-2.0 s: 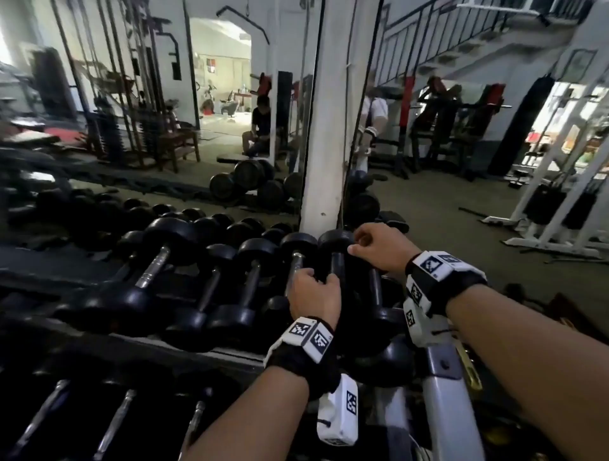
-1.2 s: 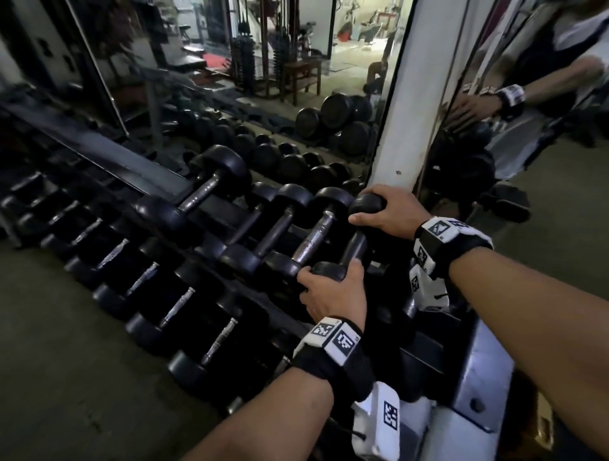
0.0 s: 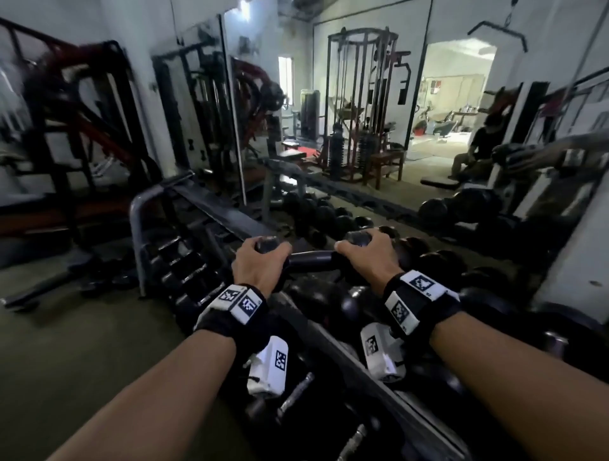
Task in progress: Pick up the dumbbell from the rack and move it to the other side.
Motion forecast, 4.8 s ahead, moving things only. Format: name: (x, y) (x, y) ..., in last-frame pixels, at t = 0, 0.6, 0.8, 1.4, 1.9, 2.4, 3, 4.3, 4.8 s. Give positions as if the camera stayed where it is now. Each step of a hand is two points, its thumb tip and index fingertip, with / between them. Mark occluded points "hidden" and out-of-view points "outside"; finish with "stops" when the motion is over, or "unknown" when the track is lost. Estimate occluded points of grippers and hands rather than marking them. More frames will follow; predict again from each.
small black dumbbell: (312, 259) (198, 228) (179, 206) (152, 185) (158, 175) (181, 177) (190, 184) stops
left hand: (291, 240)/(275, 238) (180, 217)/(175, 220) (163, 195)/(159, 199) (140, 174)/(134, 176) (147, 167)/(145, 170) (169, 171)/(165, 177) (177, 177)/(172, 183) (179, 175)/(170, 181) (174, 165)/(173, 168)
right hand: (334, 241)/(346, 241) (209, 214)/(220, 215) (190, 194)/(201, 195) (159, 175)/(166, 176) (162, 166)/(167, 166) (181, 166)/(188, 167) (191, 173)/(197, 172) stops

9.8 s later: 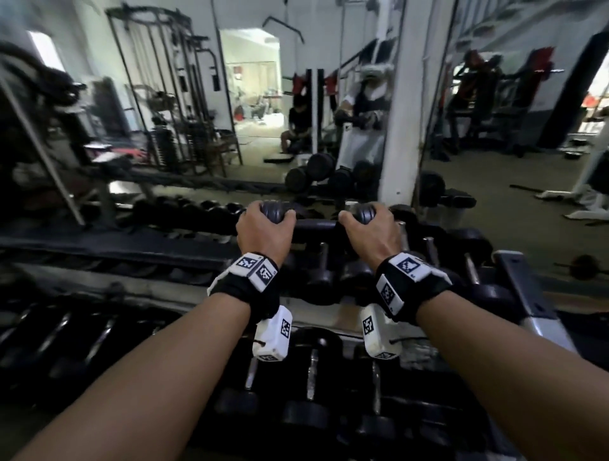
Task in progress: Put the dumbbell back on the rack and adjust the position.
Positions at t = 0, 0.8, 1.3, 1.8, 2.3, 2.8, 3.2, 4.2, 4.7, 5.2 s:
small black dumbbell: (316, 227) (60, 222) (12, 194) outside outside (8, 226) (10, 225) (13, 225) stops
left hand: (291, 206)/(273, 210) (20, 210)/(9, 217) outside outside outside outside outside outside outside unknown
right hand: (341, 210)/(356, 211) (73, 202)/(95, 204) (21, 176)/(40, 177) outside/(3, 182) outside/(6, 200) (5, 212)/(18, 209) (10, 213)/(19, 209) (12, 212)/(27, 207) (20, 208)/(44, 203) unknown

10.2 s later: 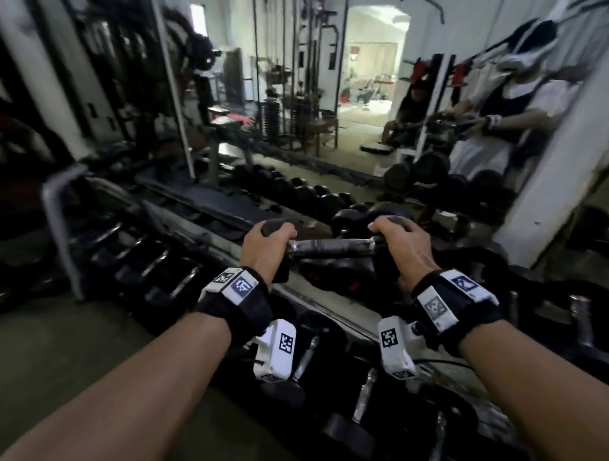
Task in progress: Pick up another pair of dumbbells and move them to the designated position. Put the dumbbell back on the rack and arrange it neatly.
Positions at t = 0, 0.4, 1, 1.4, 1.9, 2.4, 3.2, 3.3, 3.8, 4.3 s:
black dumbbell with chrome handle: (331, 247) (203, 214) (148, 169) (147, 164) (161, 166) (170, 178) stops
left hand: (296, 225)/(293, 227) (173, 202)/(171, 203) (122, 165)/(120, 164) (126, 160)/(124, 164) (142, 165)/(140, 169) (154, 179)/(147, 189) (150, 176)/(146, 190) (151, 177)/(146, 191) (139, 174)/(135, 186) unknown
right hand: (366, 224)/(368, 222) (227, 198)/(242, 194) (170, 159)/(173, 158) (164, 156)/(166, 153) (173, 158)/(173, 153) (178, 166)/(180, 164) (175, 167)/(177, 165) (175, 167)/(177, 165) (176, 167)/(189, 163) unknown

